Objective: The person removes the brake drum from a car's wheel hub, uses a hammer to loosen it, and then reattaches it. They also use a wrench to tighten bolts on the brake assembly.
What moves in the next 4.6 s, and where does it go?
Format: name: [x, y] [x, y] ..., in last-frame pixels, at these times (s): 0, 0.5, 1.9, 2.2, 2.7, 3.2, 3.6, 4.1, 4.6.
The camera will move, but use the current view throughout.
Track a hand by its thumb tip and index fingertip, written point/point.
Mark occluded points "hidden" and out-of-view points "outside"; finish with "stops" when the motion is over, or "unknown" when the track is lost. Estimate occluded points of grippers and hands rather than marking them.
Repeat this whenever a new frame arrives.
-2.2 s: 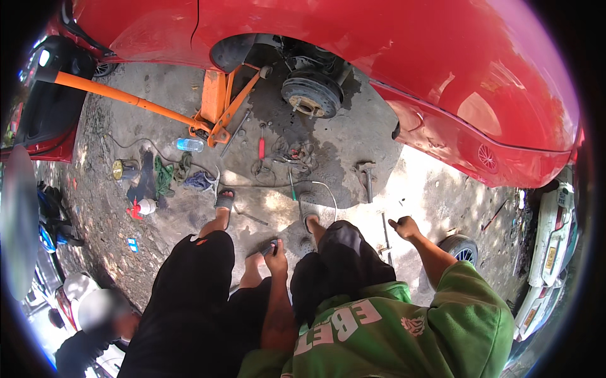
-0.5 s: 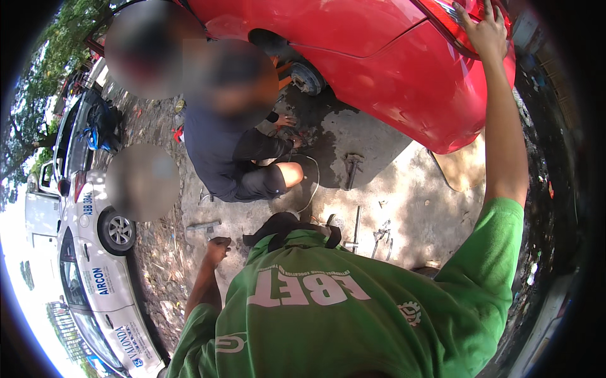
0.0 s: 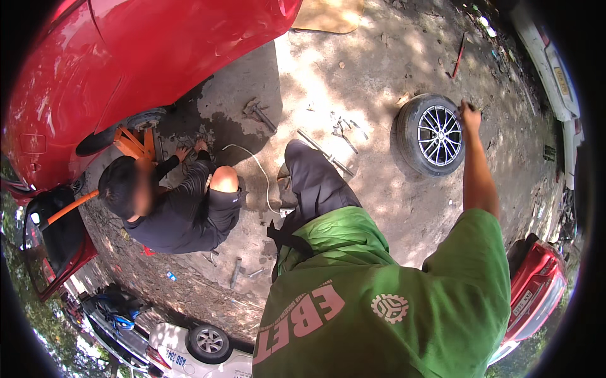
left hand: [219, 339]/[222, 341] [258, 255]/[258, 259] [147, 63]/[123, 83] [166, 46]/[129, 68] [168, 45]/[129, 65] unknown
right hand: [460, 96]/[462, 103] [395, 112]/[399, 112] unknown

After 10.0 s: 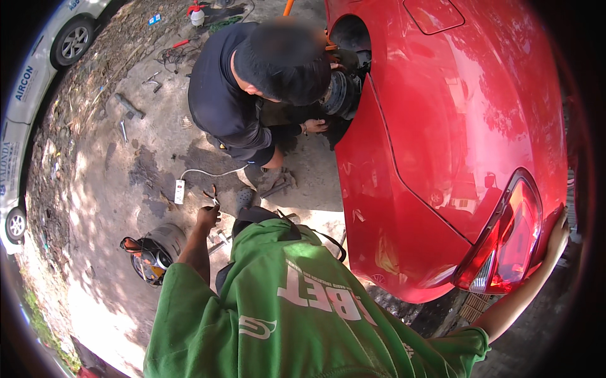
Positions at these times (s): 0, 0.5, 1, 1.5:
metal hammer: [278, 186] [278, 186] [297, 162] [303, 111]

